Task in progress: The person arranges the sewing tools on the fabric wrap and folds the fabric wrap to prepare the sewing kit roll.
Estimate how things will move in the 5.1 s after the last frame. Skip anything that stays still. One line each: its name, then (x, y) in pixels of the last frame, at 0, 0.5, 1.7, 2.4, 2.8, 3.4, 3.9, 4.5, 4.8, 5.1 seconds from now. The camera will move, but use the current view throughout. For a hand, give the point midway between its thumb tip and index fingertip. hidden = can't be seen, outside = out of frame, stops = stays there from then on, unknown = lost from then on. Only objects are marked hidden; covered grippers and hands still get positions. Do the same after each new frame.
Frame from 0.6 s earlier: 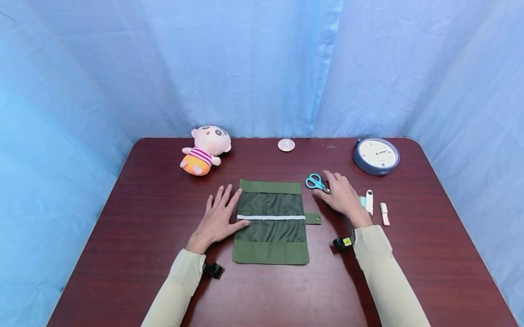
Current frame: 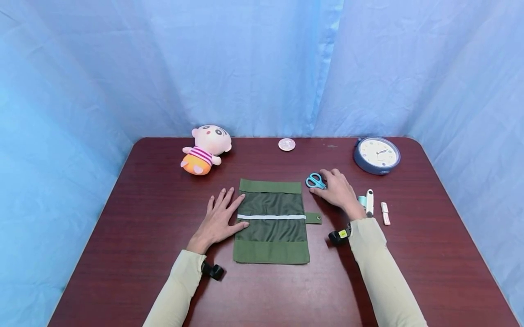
scissors with turquoise handles: (323, 187) (324, 187) (322, 188) (322, 191) (323, 191) (319, 188) (310, 186) (298, 185) (293, 185) (286, 186)
right hand: (319, 180) (318, 179) (316, 178) (318, 178) (322, 177) (322, 173) (314, 171) (303, 171) (298, 171) (291, 171)

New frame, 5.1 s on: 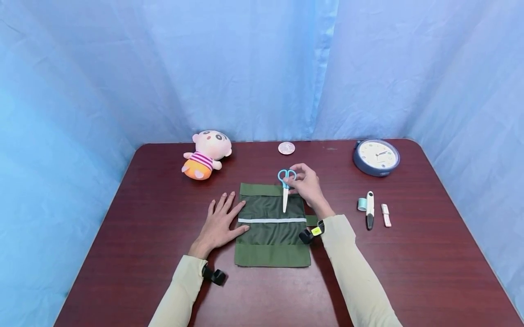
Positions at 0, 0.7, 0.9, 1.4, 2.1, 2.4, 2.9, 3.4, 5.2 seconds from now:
scissors with turquoise handles: (286, 189) (270, 190) (267, 191) (261, 195) (259, 203) (258, 207) (258, 211) (258, 214) (256, 224)
right hand: (291, 174) (275, 176) (272, 177) (266, 181) (264, 190) (263, 194) (263, 198) (262, 200) (260, 208)

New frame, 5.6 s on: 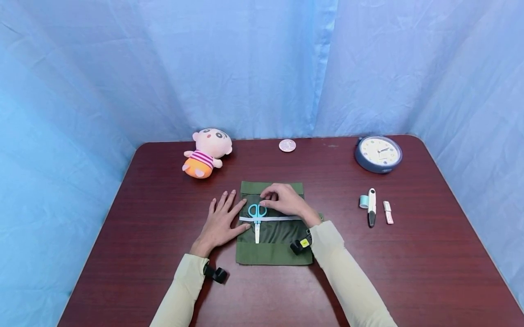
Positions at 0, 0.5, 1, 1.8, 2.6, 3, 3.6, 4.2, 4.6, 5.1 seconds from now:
light blue thread spool: (364, 202) (364, 202) (364, 202) (364, 202) (363, 202) (362, 202) (355, 198) (336, 198) (320, 198) (303, 200)
right hand: (265, 200) (289, 191) (318, 187) (362, 189) (367, 199) (367, 199) (360, 194) (342, 194) (325, 194) (306, 196)

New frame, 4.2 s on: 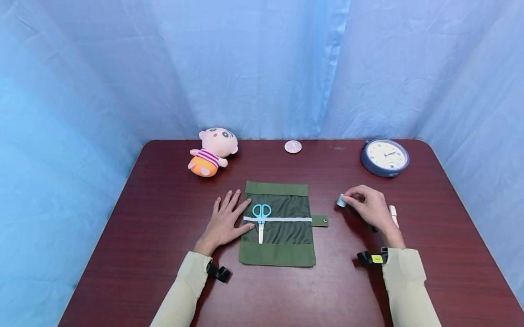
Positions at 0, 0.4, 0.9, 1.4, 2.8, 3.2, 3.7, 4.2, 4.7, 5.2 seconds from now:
light blue thread spool: (341, 201) (325, 200) (308, 202) (293, 204) (280, 210) stops
right hand: (347, 197) (330, 196) (311, 198) (296, 202) (283, 210) stops

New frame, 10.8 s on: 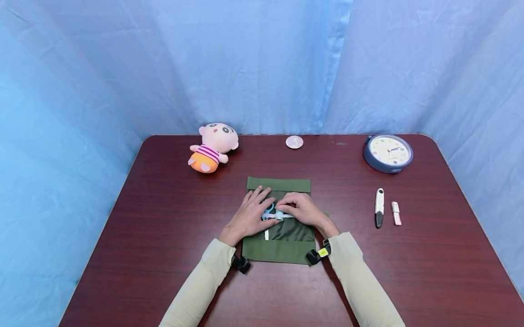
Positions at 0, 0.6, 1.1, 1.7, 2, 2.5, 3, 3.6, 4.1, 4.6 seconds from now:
right hand: (280, 207) (281, 207) (280, 209) (281, 204) (293, 195) (326, 181) (365, 177) (392, 189) (394, 202) (389, 212)

